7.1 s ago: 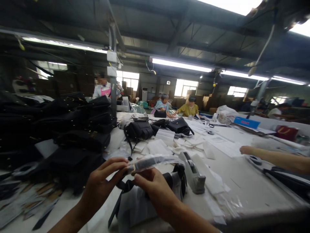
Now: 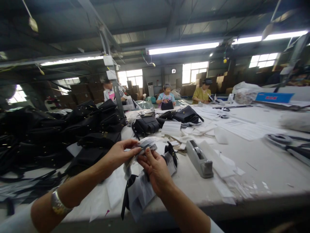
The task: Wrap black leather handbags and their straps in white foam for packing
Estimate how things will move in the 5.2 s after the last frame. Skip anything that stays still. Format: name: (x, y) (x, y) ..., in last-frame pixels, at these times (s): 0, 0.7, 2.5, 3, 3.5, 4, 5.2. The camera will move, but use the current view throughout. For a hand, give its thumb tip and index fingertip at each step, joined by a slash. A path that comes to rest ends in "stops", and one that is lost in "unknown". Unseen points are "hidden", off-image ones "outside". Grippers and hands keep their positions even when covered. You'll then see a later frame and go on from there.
black leather handbag with white foam wrap: (147, 181) (146, 184) hidden hidden (155, 163) (151, 174) (148, 185)
coiled strap in plastic wrap: (142, 151) (142, 153) hidden hidden (141, 151) (142, 152) (147, 158)
brown and white paper strip: hidden hidden hidden hidden (174, 136) (156, 159) (148, 162)
right hand: (147, 148)/(144, 148) (145, 146)/(140, 149) (181, 150)/(179, 150) (171, 146)/(171, 143) (173, 138)/(175, 137) (162, 163)/(163, 167) (149, 160)/(146, 165)

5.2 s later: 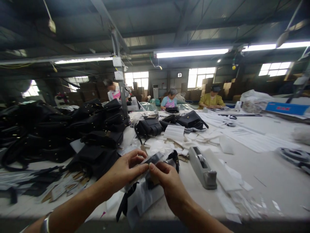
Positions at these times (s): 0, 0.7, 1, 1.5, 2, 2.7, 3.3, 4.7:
black leather handbag with white foam wrap: (148, 191) (147, 193) (147, 193) (150, 193) (152, 190) (153, 193) (159, 192) (161, 178)
coiled strap in plastic wrap: (149, 162) (152, 162) (151, 163) (152, 165) (156, 163) (154, 169) (162, 163) (155, 164)
brown and white paper strip: (149, 166) (147, 159) (148, 162) (151, 164) (152, 163) (153, 167) (157, 172) (151, 168)
left hand: (150, 164)/(146, 159) (150, 163)/(140, 150) (150, 165)/(150, 160) (153, 164)/(152, 161) (154, 167)/(150, 163) (154, 170)/(155, 169) (150, 179)/(161, 171) (154, 167)/(150, 163)
right hand: (151, 164)/(147, 169) (152, 164)/(151, 173) (152, 165)/(151, 173) (158, 177)/(155, 162) (156, 170)/(154, 161) (155, 171)/(155, 167) (159, 169)/(156, 171) (206, 161)/(207, 168)

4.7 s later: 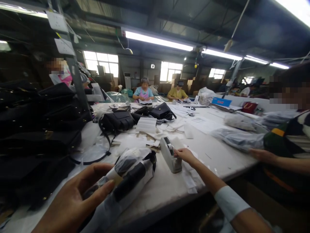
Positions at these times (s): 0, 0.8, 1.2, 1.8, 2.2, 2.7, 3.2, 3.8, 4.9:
black leather handbag with white foam wrap: (127, 186) (129, 184) (122, 190) (112, 215) (110, 218) (117, 206) (118, 211) (120, 213) (110, 228)
coiled strap in plastic wrap: (119, 170) (120, 170) (119, 167) (114, 178) (116, 178) (117, 173) (118, 172) (122, 172) (119, 181)
left hand: (116, 177)/(113, 169) (113, 178)/(110, 169) (117, 172)/(114, 167) (117, 187)/(116, 175) (121, 188)/(118, 180) (113, 185)/(113, 178) (113, 182)/(113, 174) (116, 183)/(115, 178) (120, 184)/(112, 175)
right hand: (174, 149)/(175, 156) (178, 159)/(179, 164) (172, 162)/(172, 168) (117, 184)/(119, 199) (117, 190)/(121, 199) (133, 179)/(130, 181) (119, 187)/(118, 184) (120, 186)/(117, 188) (122, 177)/(127, 168)

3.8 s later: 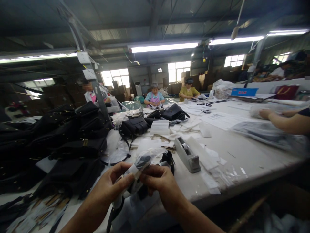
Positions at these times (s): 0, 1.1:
black leather handbag with white foam wrap: (141, 195) (135, 206)
coiled strap in plastic wrap: (139, 165) (138, 172)
right hand: (139, 175)/(138, 178) (140, 167)/(143, 162)

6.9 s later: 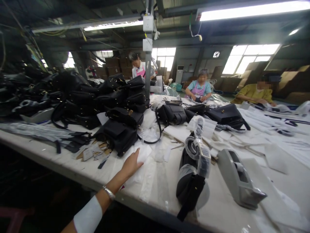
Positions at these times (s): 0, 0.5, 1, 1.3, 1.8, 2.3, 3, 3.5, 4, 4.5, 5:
black leather handbag with white foam wrap: (191, 178) (191, 178) (191, 178) (191, 178) (192, 184) (192, 182) (194, 180) stops
translucent white wrapping sleeve: (140, 155) (138, 159) (141, 168) (178, 224) outside outside (161, 230) outside outside (162, 232) (163, 232)
left hand: (143, 164)/(139, 149) (138, 163)/(135, 162) (143, 165)/(144, 165) outside/(173, 228) (176, 214)/(175, 212) (168, 214)/(165, 211) (162, 225)/(160, 229) (161, 232)/outside outside (164, 232)/outside (166, 231)/(167, 224)

